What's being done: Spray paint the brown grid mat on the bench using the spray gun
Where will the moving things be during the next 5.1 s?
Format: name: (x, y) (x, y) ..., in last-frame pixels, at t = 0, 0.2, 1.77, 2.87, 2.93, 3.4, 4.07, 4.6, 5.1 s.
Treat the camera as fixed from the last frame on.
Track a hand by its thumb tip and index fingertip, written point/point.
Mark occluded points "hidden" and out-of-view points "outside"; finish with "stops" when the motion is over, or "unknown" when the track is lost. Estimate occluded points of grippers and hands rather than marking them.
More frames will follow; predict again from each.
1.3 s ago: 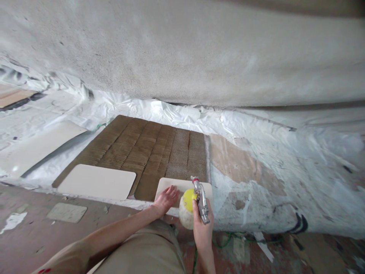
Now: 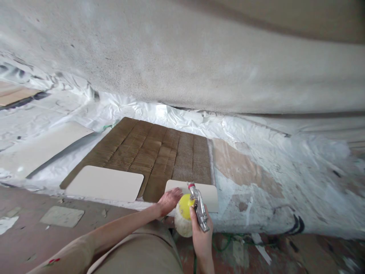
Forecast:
spray gun with yellow-lidded cup: (190, 209) (188, 210) (248, 186) stops
white rounded rectangular panel: (191, 196) (193, 196) (192, 196) (192, 197) (192, 197) (184, 202) (184, 216) (178, 219) (177, 218)
left hand: (179, 200)/(186, 195) (172, 201)/(177, 196) (159, 201)/(158, 197) (165, 197)/(161, 200) (165, 196)/(161, 200) (158, 199)/(153, 202) (122, 201)/(119, 208) (102, 197)/(100, 200) (99, 196)/(96, 202)

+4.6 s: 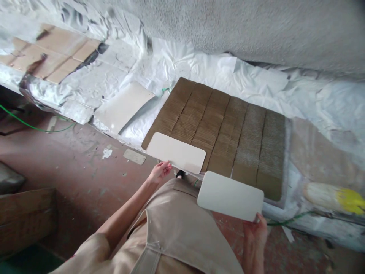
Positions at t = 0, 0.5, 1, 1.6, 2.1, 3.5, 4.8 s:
white rounded rectangular panel: (230, 196) (228, 195) (229, 193) (228, 191) (226, 190) (221, 177) (220, 176)
white rounded rectangular panel: (176, 153) (175, 153) (175, 153) (171, 152) (170, 151) stops
left hand: (170, 162)/(168, 164) (169, 162)/(166, 165) (169, 162)/(166, 165) (164, 162)/(162, 165) (163, 160)/(161, 162) (173, 168)/(171, 170) (193, 172)/(197, 167)
right hand: (256, 213)/(256, 207) (253, 210)/(253, 205) (253, 206)/(252, 200) (251, 204)/(250, 197) (248, 203)/(248, 198) (246, 198)/(248, 194) (247, 195)/(249, 193)

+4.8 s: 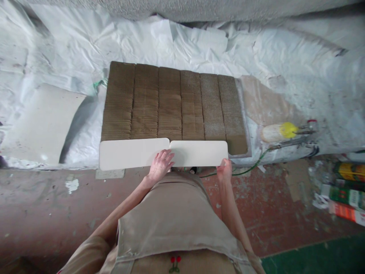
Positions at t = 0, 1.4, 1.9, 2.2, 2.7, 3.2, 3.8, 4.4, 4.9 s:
left hand: (172, 162)/(174, 155) (164, 146)/(167, 140) (163, 146)/(166, 140) (163, 146)/(166, 141) (166, 152)/(172, 148) (166, 152)/(171, 148) (165, 153)/(172, 149) (165, 151)/(171, 149) (182, 156)/(186, 151)
right hand: (224, 159)/(225, 156) (224, 159)/(226, 156) (224, 158)/(225, 155) (224, 158)/(225, 155) (224, 158)/(226, 155) (223, 156)/(224, 154) (221, 155)/(227, 154) (199, 153)/(200, 146) (199, 153)/(199, 146)

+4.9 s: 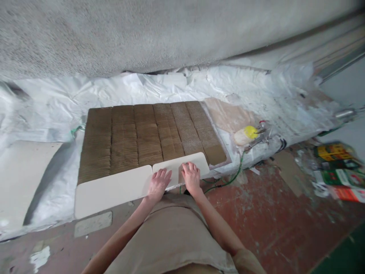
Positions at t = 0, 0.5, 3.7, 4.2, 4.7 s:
spray gun with yellow-lidded cup: (251, 134) (251, 134) hidden hidden (186, 238)
left hand: (168, 179)/(171, 172) (167, 179)/(170, 172) (167, 175)/(165, 165) stops
right hand: (183, 171)/(182, 165) (246, 147)/(259, 146) unknown

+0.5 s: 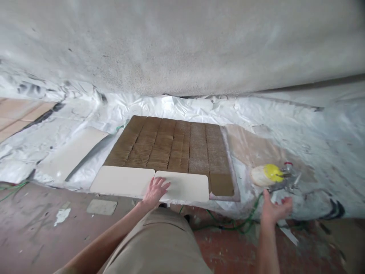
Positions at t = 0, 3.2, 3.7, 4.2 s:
spray gun with yellow-lidded cup: (273, 174) hidden hidden (150, 260)
left hand: (164, 190)/(170, 185) (167, 186)/(168, 176) stops

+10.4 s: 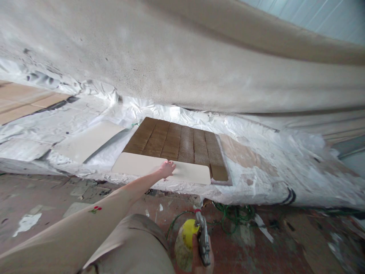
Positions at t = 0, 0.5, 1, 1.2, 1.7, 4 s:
spray gun with yellow-lidded cup: hidden hidden (190, 226) (182, 225) (170, 220) hidden

